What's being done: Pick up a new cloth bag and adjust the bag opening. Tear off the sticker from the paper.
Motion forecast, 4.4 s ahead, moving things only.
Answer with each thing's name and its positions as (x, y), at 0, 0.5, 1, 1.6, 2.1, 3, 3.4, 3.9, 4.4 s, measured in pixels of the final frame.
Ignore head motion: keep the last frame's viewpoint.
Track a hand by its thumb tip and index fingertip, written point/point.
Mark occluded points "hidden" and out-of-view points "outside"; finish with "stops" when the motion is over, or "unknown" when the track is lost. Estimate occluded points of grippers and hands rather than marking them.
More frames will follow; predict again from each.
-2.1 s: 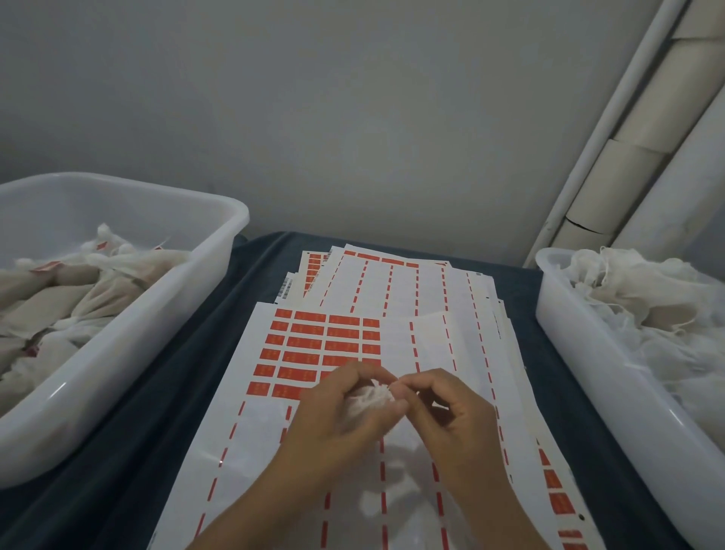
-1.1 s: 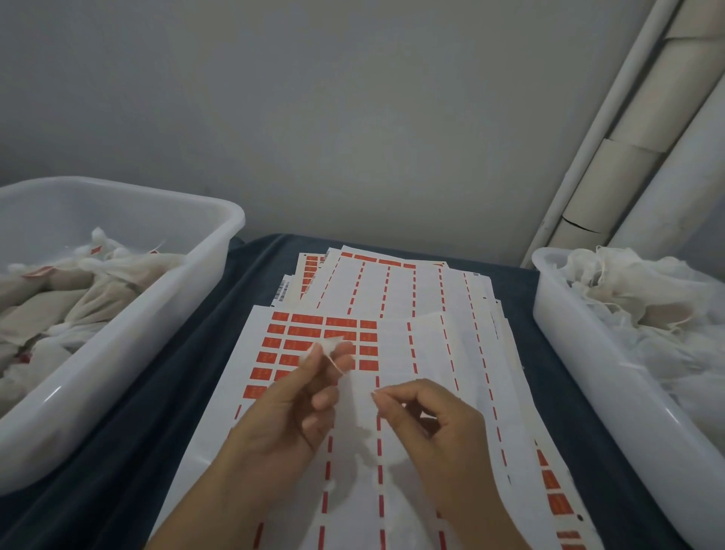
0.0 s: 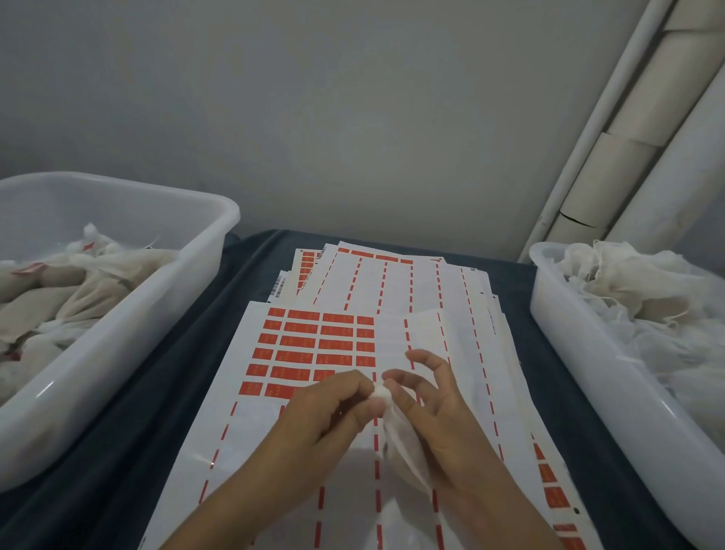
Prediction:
small white drawstring cloth bag: (403, 440) (386, 442) (387, 453) (405, 439) (400, 438) (402, 443) (403, 437) (317, 423) (326, 395)
white sheet of red stickers: (351, 437) (351, 437) (351, 437) (351, 437) (351, 437) (351, 437) (351, 437) (351, 437) (349, 412)
left hand: (380, 402)/(377, 411) (377, 394)/(374, 408) (370, 392)/(363, 372) (401, 406)/(374, 336) (375, 411)/(375, 393) (380, 399)/(375, 410) (330, 370)/(327, 386) (311, 341)/(329, 339) (349, 326)/(348, 306)
right hand: (390, 384)/(390, 350) (375, 403)/(364, 380) (376, 396)/(350, 393) (389, 387)/(359, 391) (382, 383)/(362, 375) (387, 385)/(370, 379) (378, 393)/(370, 375) (391, 325)/(394, 301) (383, 309)/(385, 303)

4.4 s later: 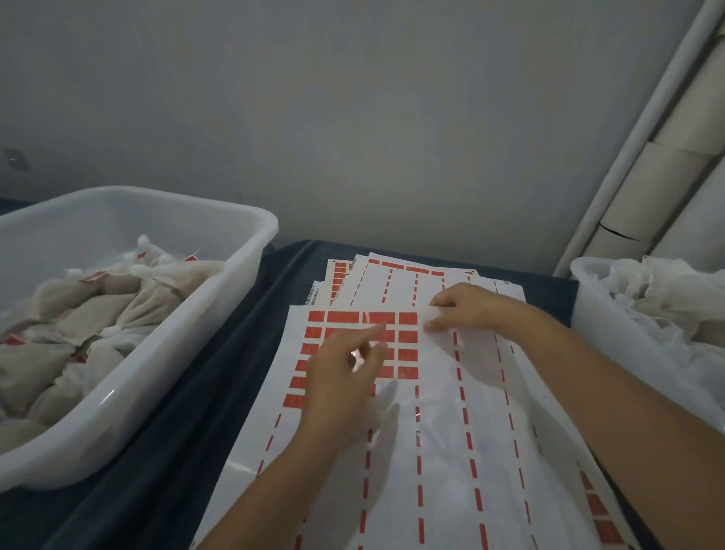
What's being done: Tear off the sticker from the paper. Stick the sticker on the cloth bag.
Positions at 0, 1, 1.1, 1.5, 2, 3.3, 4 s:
small white drawstring cloth bag: (362, 408) (313, 370) (313, 368) (315, 359) (313, 369) (303, 414) hidden
white sheet of red stickers: (391, 429) (397, 413) (398, 414) (396, 409) (399, 420) (397, 437) (397, 437)
red two-panel sticker: (398, 318) (404, 312) (405, 310) (405, 305) (395, 310) (456, 329) (455, 334)
left hand: (386, 340)/(385, 320) (410, 328)/(404, 312) (410, 324)/(403, 309) (410, 321)/(401, 306) (397, 306)/(393, 305) (438, 410)/(428, 407) (432, 455)/(431, 438)
right hand: (418, 322)/(419, 316) (410, 310)/(409, 315) (410, 305)/(408, 313) (416, 310)/(405, 322) (415, 308)/(409, 315) (432, 397)/(442, 343) (425, 407)/(444, 347)

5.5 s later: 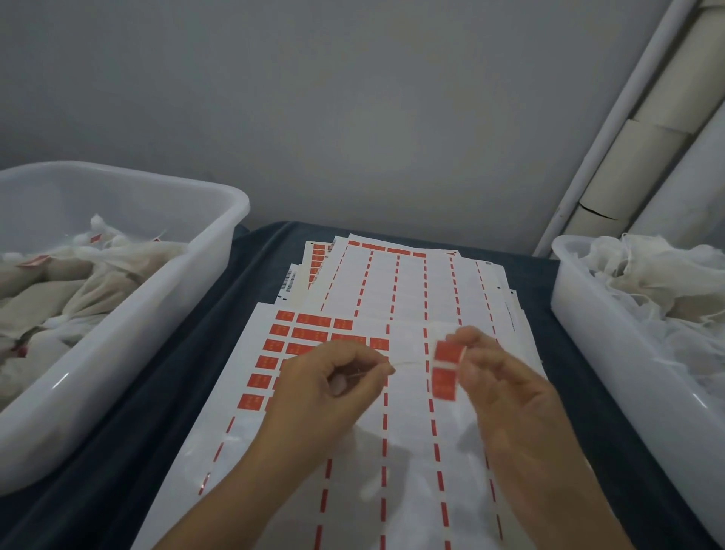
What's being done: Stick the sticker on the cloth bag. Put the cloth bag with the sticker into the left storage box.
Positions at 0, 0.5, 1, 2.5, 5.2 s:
small white drawstring cloth bag: (339, 384) (349, 394) (350, 394) (362, 470) hidden
red two-panel sticker: (445, 369) (413, 381) (412, 381) (417, 372) hidden
left hand: (395, 368)/(395, 370) (399, 378)/(401, 388) (408, 375)/(407, 386) (414, 386)/(425, 370) unknown
right hand: (462, 379)/(435, 360) (425, 383)/(414, 368) (420, 387)/(415, 372) (423, 401)/(425, 367) unknown

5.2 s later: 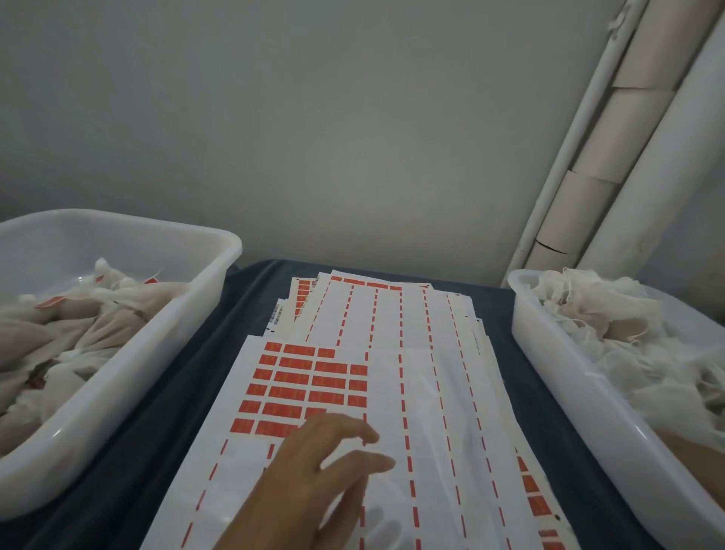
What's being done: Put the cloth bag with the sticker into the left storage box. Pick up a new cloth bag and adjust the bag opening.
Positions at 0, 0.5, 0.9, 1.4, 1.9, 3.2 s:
small white drawstring cloth bag: hidden hidden hidden (573, 347) (341, 394) (347, 431)

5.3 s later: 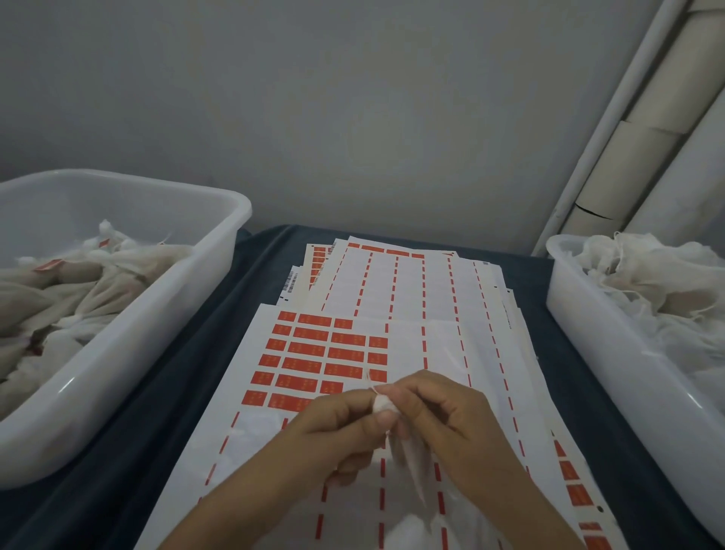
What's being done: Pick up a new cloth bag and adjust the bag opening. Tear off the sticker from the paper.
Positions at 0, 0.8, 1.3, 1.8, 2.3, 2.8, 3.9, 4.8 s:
small white drawstring cloth bag: (410, 448) (423, 459) (423, 439) (406, 450) (383, 468) (338, 424) hidden (322, 420)
white sheet of red stickers: (362, 437) (362, 437) (362, 437) (362, 437) (362, 437) (362, 437) (328, 415) (342, 406)
red two-panel sticker: (366, 374) (366, 374) (366, 374) (366, 374) (366, 374) (366, 374) (356, 372) (361, 360)
left hand: (401, 419)/(408, 438) (380, 389)/(365, 370) (363, 348)/(349, 335) (372, 386)/(375, 384) (287, 341)/(311, 346) (374, 323)/(379, 312) (376, 360)/(376, 338) (382, 363)/(386, 340)
right hand: (395, 392)/(377, 399) (367, 393)/(369, 423) (409, 380)/(384, 394) (395, 391)/(372, 383) (357, 414)/(354, 368) (395, 335)/(404, 303) (403, 371)/(410, 367) (391, 368)/(406, 366)

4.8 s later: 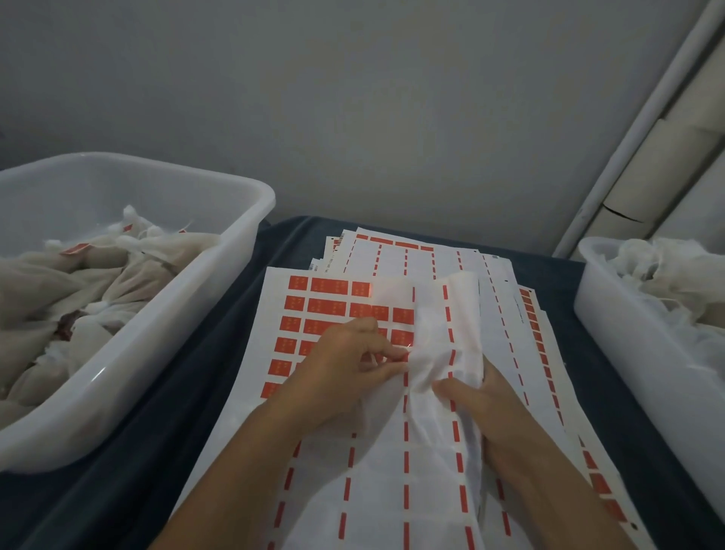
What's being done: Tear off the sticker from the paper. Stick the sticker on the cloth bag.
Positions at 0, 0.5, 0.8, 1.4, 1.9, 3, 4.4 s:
small white drawstring cloth bag: (346, 417) (347, 414) (339, 398) hidden hidden (358, 418) (378, 415)
white sheet of red stickers: (379, 408) (379, 411) (376, 417) (383, 451) stops
red two-panel sticker: (391, 359) (389, 350) (402, 314) (487, 333) (463, 297) (435, 360) (440, 363)
left hand: (410, 362)/(412, 339) (397, 343)/(400, 334) (404, 308)/(404, 296) (476, 384)/(474, 323) (431, 416)/(448, 343) (425, 351)/(427, 361) (438, 356)/(445, 363)
right hand: (418, 368)/(433, 367) (431, 361)/(436, 351) (428, 366)/(486, 317) (493, 338)/(474, 334) (415, 386)/(440, 320) (443, 371)/(426, 361) (450, 368)/(433, 359)

